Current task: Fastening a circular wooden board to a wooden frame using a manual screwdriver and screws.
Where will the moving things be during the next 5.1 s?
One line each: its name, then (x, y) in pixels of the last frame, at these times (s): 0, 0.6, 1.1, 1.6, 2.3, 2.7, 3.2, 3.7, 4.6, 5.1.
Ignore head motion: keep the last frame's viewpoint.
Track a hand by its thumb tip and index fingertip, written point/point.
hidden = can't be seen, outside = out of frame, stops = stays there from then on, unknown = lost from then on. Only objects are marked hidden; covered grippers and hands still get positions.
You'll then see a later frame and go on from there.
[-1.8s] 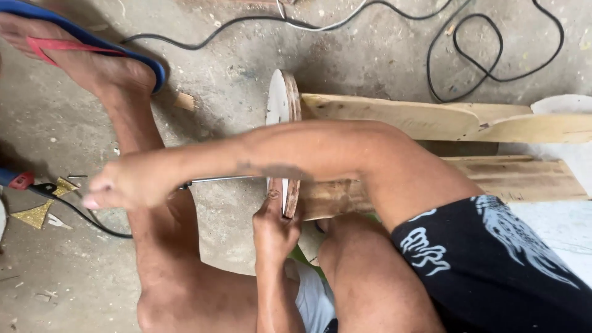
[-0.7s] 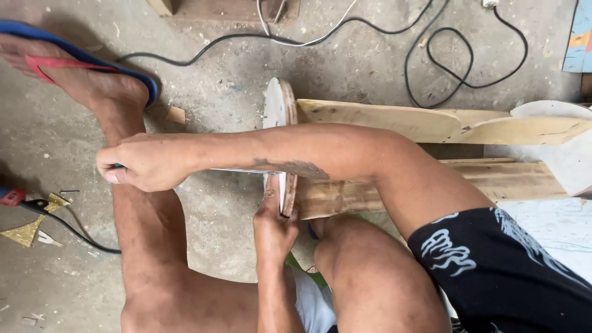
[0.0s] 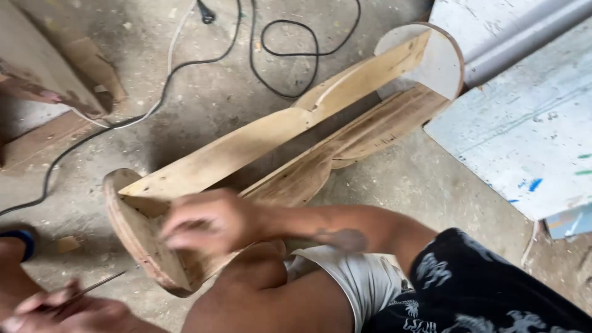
green-handled screwdriver: (63, 307) outside (118, 280) (124, 280) (114, 271) (115, 279) (118, 265) (132, 264) (64, 257) (99, 269)
wooden frame with round end boards: (296, 153) (285, 166) (267, 210) (264, 220) (319, 192) (308, 152) (303, 142) (308, 171) (339, 167) (343, 170)
right hand: (177, 246)/(167, 238) (216, 260)/(191, 221) (217, 280)/(175, 241) (220, 282)/(181, 245) (270, 220)/(258, 201) (246, 168)/(251, 147) (245, 157)/(251, 146) (291, 213)/(272, 178) (305, 175)/(299, 168) (305, 192)/(295, 198)

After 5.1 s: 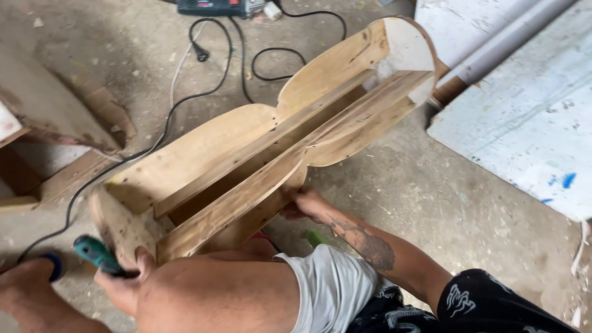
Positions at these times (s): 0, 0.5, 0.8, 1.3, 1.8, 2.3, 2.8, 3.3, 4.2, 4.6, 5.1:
green-handled screwdriver: (102, 258) (114, 232) (108, 229) (120, 283) (136, 270) (138, 262) (136, 235) (129, 251) (139, 268) (107, 261) (89, 231)
wooden frame with round end boards: (282, 153) (289, 141) (268, 144) (260, 151) (211, 189) (228, 183) (266, 160) (276, 140) (274, 142) (271, 154) (270, 146)
long scalloped wooden slat: hidden hidden hidden hidden hidden hidden hidden (289, 149) (295, 161) (293, 154) (276, 131)
left hand: (135, 256)/(111, 260) (134, 244)/(109, 238) (132, 229)/(119, 233) (142, 271)/(141, 270) (153, 268)/(151, 266) (151, 262)/(151, 267) (157, 232)/(149, 245) (157, 238)/(141, 249) (160, 250)/(145, 266) (141, 245)/(125, 265) (130, 228)/(110, 240)
right hand: (285, 192)/(282, 200) (297, 184)/(277, 162) (289, 165)/(266, 161) (278, 159)/(262, 154) (190, 257)/(166, 229) (189, 232)/(193, 224) (198, 245)/(190, 239) (262, 192)/(255, 178) (249, 173)/(269, 180) (245, 175)/(263, 168) (267, 102)/(266, 100)

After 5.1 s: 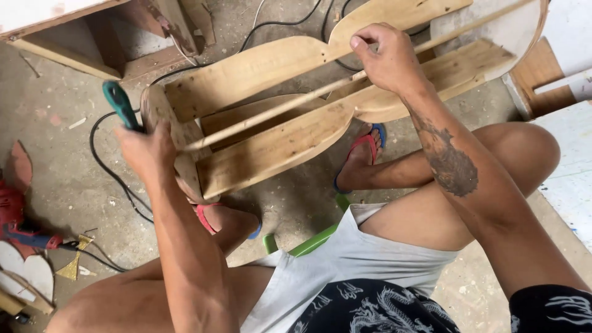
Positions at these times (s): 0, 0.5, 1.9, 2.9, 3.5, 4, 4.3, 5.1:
green-handled screwdriver: (123, 108) (149, 147) (163, 161) (141, 144) (143, 147) (139, 143) (140, 150) (136, 144)
wooden frame with round end boards: (338, 93) (331, 69) (322, 67) (325, 104) (325, 109) (312, 117) (305, 119) (303, 116)
long scalloped wooden slat: (352, 79) (313, 59) (240, 23) (350, 56) (341, 82) (329, 56) (267, 72) (299, 93)
left hand: (162, 123)/(140, 126) (178, 141)/(158, 147) (187, 154)/(170, 156) (181, 157)/(157, 147) (178, 162)/(149, 153) (174, 162)/(144, 145) stops
right hand: (359, 40)/(358, 38) (286, 57)/(282, 50) (241, 15)/(229, 10) (307, 74)/(299, 70) (302, 108)/(290, 100) (309, 61)/(297, 54) (293, 75)/(269, 65) (301, 93)/(284, 87)

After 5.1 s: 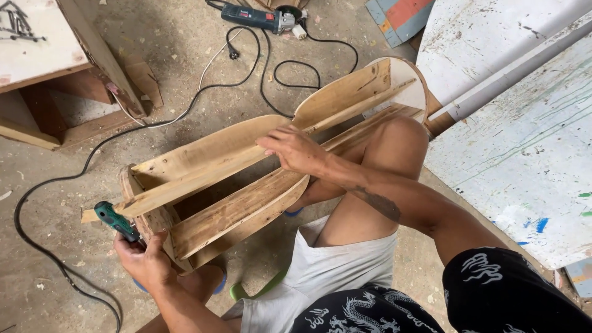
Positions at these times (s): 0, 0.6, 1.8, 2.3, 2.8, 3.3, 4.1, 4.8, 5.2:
green-handled screwdriver: (119, 224) (132, 222) (145, 216) (144, 212) (141, 215) (132, 212) (140, 219) (127, 236) (146, 225)
wooden frame with round end boards: (278, 166) (287, 147) (266, 158) (281, 143) (290, 145) (289, 156) (289, 154) (240, 173) (247, 168)
long scalloped wooden slat: (273, 148) (289, 133) (287, 139) (278, 139) (285, 146) (261, 165) (280, 151) (277, 146) (269, 146)
left hand: (159, 237)/(129, 222) (176, 226)/(143, 220) (178, 223)/(144, 219) (178, 219)/(145, 215) (178, 221)/(143, 218) (173, 228)/(147, 218) (174, 224)/(143, 226) (151, 225)/(131, 230) (160, 221)/(150, 222)
right hand: (274, 148)/(260, 145) (277, 144)/(263, 142) (274, 151)/(269, 144) (270, 149)/(260, 144) (265, 164)/(263, 159) (258, 168)/(235, 165) (269, 160)/(257, 155) (265, 164)/(254, 162) (257, 169)/(245, 169)

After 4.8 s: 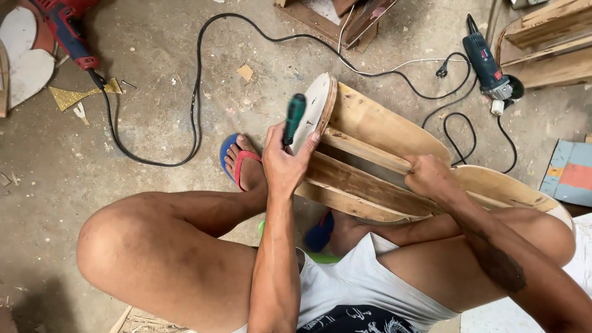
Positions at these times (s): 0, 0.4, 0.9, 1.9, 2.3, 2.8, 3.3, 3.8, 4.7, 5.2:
green-handled screwdriver: (293, 121) (311, 129) (319, 141) (308, 122) (308, 116) (313, 104) (312, 106) (311, 107) (315, 107) (316, 106)
wooden frame with round end boards: (430, 176) (433, 177) (447, 184) (429, 132) (426, 127) stops
long scalloped wooden slat: (430, 176) (431, 171) (442, 184) (424, 167) stops
left hand: (318, 134)/(298, 120) (323, 137)/(315, 130) (328, 148)/(324, 133) (323, 127)/(314, 105) (325, 123)/(312, 100) (330, 123)/(309, 105) (332, 123)/(308, 105) (334, 124)/(309, 109) (337, 122)/(310, 111) (338, 122)/(311, 109)
right hand: (406, 177)/(393, 165) (402, 175)/(387, 163) (400, 176)/(389, 169) (335, 133)/(351, 153) (335, 130)/(351, 150) (332, 131)/(352, 151) (336, 127)/(354, 149) (335, 128)/(355, 149) stops

